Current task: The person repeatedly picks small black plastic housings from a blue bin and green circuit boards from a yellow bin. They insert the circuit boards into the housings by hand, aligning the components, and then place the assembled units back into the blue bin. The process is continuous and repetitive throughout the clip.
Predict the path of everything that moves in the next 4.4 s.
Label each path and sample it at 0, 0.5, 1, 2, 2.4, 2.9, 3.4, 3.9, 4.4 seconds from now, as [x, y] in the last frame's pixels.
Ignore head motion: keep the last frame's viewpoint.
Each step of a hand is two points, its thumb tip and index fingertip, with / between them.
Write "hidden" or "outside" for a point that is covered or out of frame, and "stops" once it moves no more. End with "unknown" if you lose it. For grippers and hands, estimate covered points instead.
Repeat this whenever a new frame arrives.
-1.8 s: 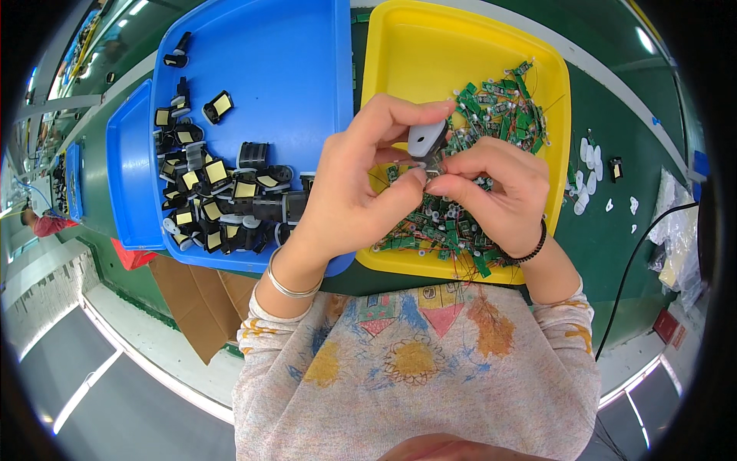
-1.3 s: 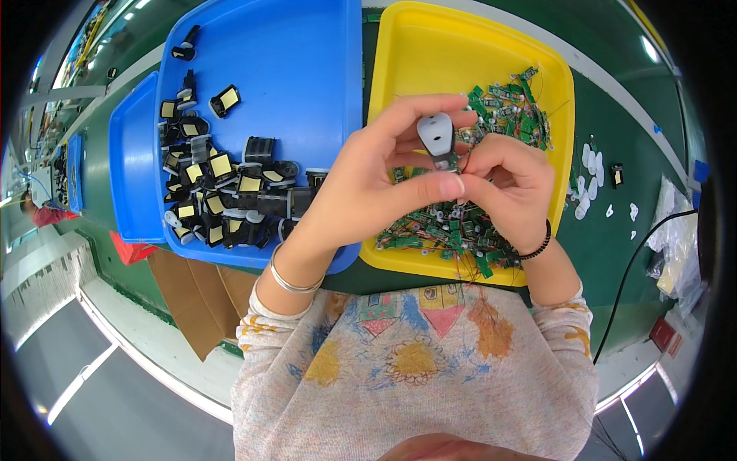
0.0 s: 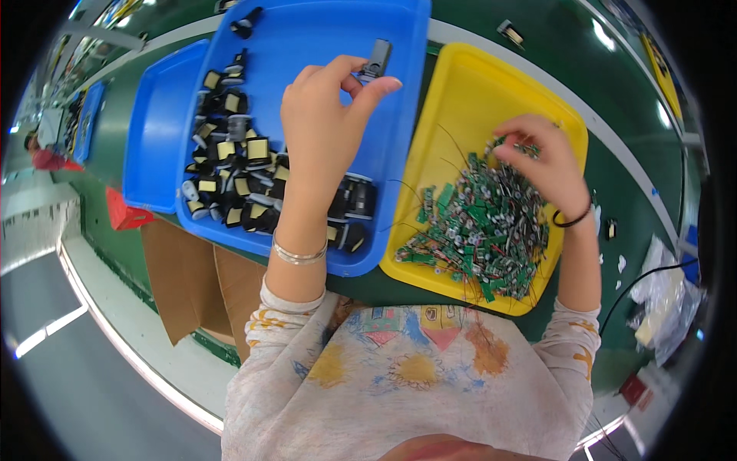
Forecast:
black plastic housing with grey cap: [375, 61] [438, 110] [487, 142] [485, 151] [483, 150] [472, 150] [479, 158] [481, 158] [474, 156]
green circuit board with wires: hidden hidden [505, 177] [492, 194] [493, 182] [495, 171] [496, 173] [487, 175] [473, 179]
left hand: [391, 86]/[364, 72] [430, 106]/[425, 105] [480, 189]/[475, 148] [471, 177]/[473, 153] [467, 182]/[467, 155] [470, 158]/[461, 106] [481, 182]/[476, 127] [472, 179]/[485, 133] [453, 178]/[478, 136]
right hand: [503, 152]/[505, 131] [475, 163]/[488, 155] [490, 180]/[504, 168] [476, 198]/[491, 179] [487, 187]/[493, 174] [500, 180]/[501, 165] [502, 181]/[504, 166] [487, 186]/[490, 186] [474, 190]/[487, 187]

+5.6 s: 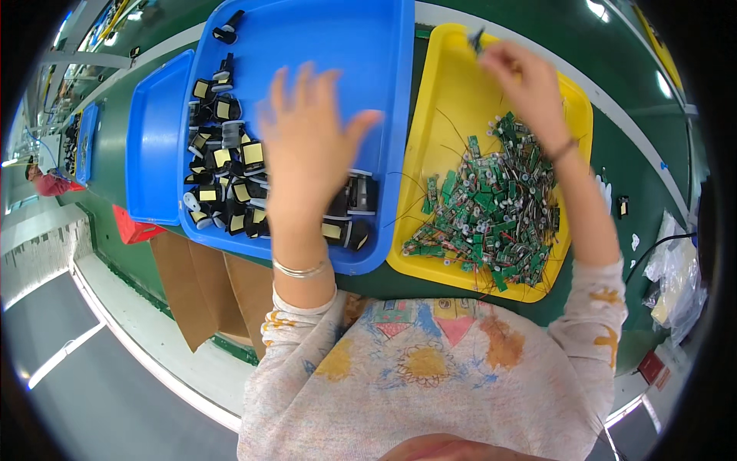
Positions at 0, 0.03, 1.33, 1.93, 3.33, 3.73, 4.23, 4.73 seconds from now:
black plastic housing with grey cap: [476, 41] [488, 20] hidden hidden hidden hidden hidden hidden
black plastic housing with grey cap: hidden hidden [420, 115] [481, 142] [485, 141] [487, 144] [488, 151] [472, 148]
green circuit board with wires: hidden hidden hidden [526, 159] [498, 175] [489, 181] [495, 187] [496, 167]
left hand: [363, 120]/[337, 77] [333, 114]/[303, 78] [411, 111]/[409, 112] [481, 182]/[468, 153] [481, 180]/[474, 146] [471, 174]/[475, 149] [471, 174]/[472, 154] [473, 156]/[457, 103]
right hand: [489, 68]/[491, 63] [496, 42]/[499, 39] [474, 203]/[479, 183] [529, 162]/[532, 148] [511, 194]/[516, 180] [502, 211]/[505, 189] [489, 195]/[493, 176] [506, 180]/[504, 166]

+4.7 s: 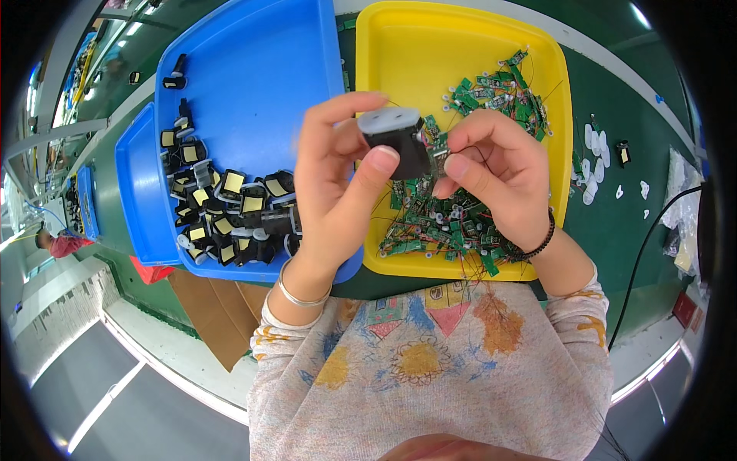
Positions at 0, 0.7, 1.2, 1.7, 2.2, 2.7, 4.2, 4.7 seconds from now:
black plastic housing with grey cap: [396, 142] [412, 137] [422, 130] [413, 137] [396, 152] hidden hidden hidden
green circuit board with wires: [439, 151] [437, 150] [432, 153] [426, 164] hidden hidden hidden hidden
black plastic housing with grey cap: hidden hidden hidden hidden hidden hidden [385, 117] [429, 129]
green circuit board with wires: hidden hidden hidden hidden hidden hidden [445, 171] [497, 144]
left hand: [394, 153]/[372, 96] [422, 161]/[395, 106] [420, 163]/[408, 106] [412, 168]/[399, 109] [429, 191]/[400, 109] [290, 176]/[271, 158] [377, 148]/[346, 75] [424, 167]/[417, 139]
right hand: [452, 164]/[448, 148] [451, 160]/[441, 138] [436, 168]/[445, 163] [434, 175]/[441, 169] [427, 181]/[428, 173] outside [458, 171]/[441, 143] [511, 143]/[487, 112]

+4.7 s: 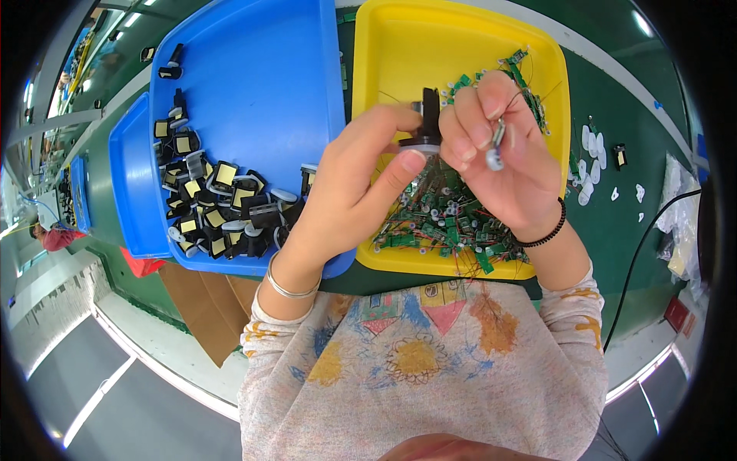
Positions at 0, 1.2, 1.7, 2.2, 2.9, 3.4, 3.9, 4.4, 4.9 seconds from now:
black plastic housing with grey cap: [427, 122] [401, 108] [409, 116] [411, 114] [404, 110] [386, 110] [404, 135] stops
green circuit board with wires: [497, 138] [450, 153] [435, 160] [438, 152] [423, 141] [427, 127] [435, 150] [431, 137] [426, 148]
left hand: [421, 160]/[415, 133] [406, 151]/[390, 115] [402, 155]/[397, 119] [402, 155]/[400, 121] [396, 137]/[396, 116] [384, 117]/[365, 76] [412, 145]/[395, 96] [415, 148]/[397, 100] [414, 155]/[397, 104]
right hand: [512, 137]/[489, 106] [443, 154]/[457, 141] [439, 166]/[449, 154] [437, 158]/[449, 141] [422, 157]/[424, 136] [434, 133]/[432, 121] [443, 155]/[440, 136] [440, 154]/[440, 131] [430, 155]/[429, 146]

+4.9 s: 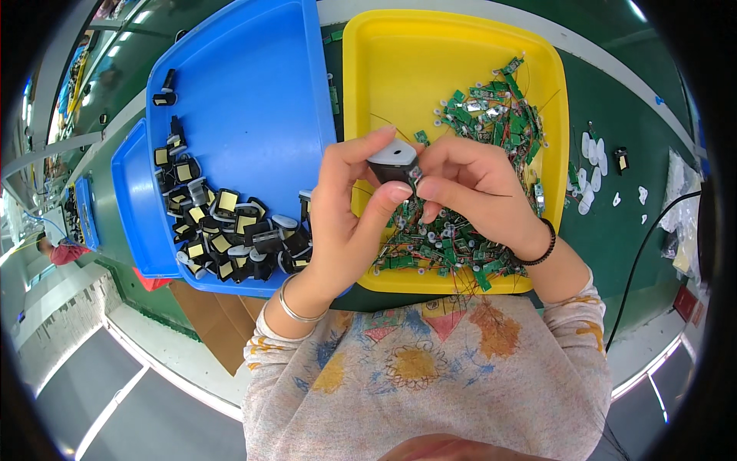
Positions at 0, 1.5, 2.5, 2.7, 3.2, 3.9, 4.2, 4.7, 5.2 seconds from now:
black plastic housing with grey cap: hidden hidden [302, 112] [307, 113] [406, 137] [411, 142] [408, 141] [410, 149] [415, 151]
green circuit board with wires: hidden hidden hidden hidden [449, 162] [455, 170] [451, 178] [444, 193] [430, 180]
left hand: [405, 187]/[386, 135] [296, 187]/[281, 169] [312, 137]/[295, 122] [325, 139]/[298, 123] [394, 173]/[394, 136] [413, 188]/[402, 153] [408, 185]/[398, 154] [400, 181]/[399, 157] [406, 187]/[403, 160]
right hand: [420, 188]/[420, 177] outside [433, 194]/[425, 192] [440, 198]/[432, 188] [458, 165]/[450, 141] [443, 182]/[469, 164] [436, 186]/[463, 174] [427, 202]/[448, 184] [419, 194]/[427, 168]

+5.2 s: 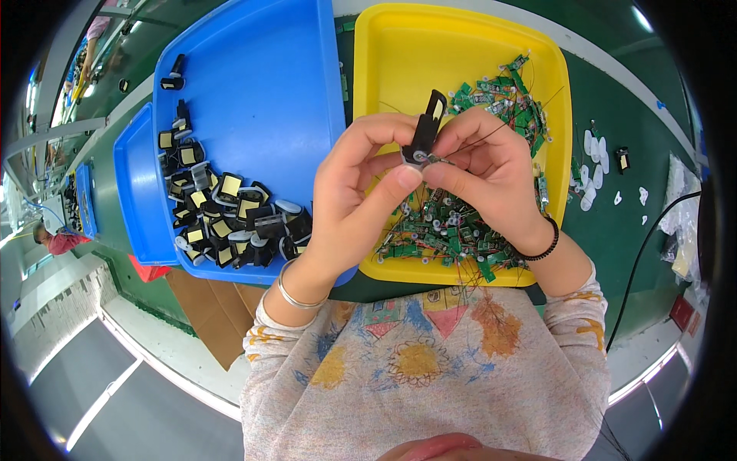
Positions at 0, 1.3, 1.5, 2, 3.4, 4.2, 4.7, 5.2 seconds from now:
black plastic housing with grey cap: [426, 130] [387, 140] [411, 144] [407, 144] [402, 145] [402, 127] [396, 141] [397, 138]
green circuit board with wires: [439, 161] [430, 147] [441, 150] [436, 155] [423, 161] [416, 154] [410, 167] [412, 164]
left hand: [416, 166]/[414, 140] [396, 142]/[377, 99] [414, 157]/[400, 111] [412, 161]/[396, 111] [411, 167]/[389, 120] [407, 165]/[393, 111] [387, 165]/[390, 124] [387, 170]/[386, 122]
right hand: [428, 175]/[437, 150] [440, 157]/[435, 137] [449, 154]/[447, 134] [443, 161]/[447, 148] [431, 177]/[430, 169] [426, 166]/[435, 158] [418, 180]/[432, 169] [420, 181]/[429, 167]

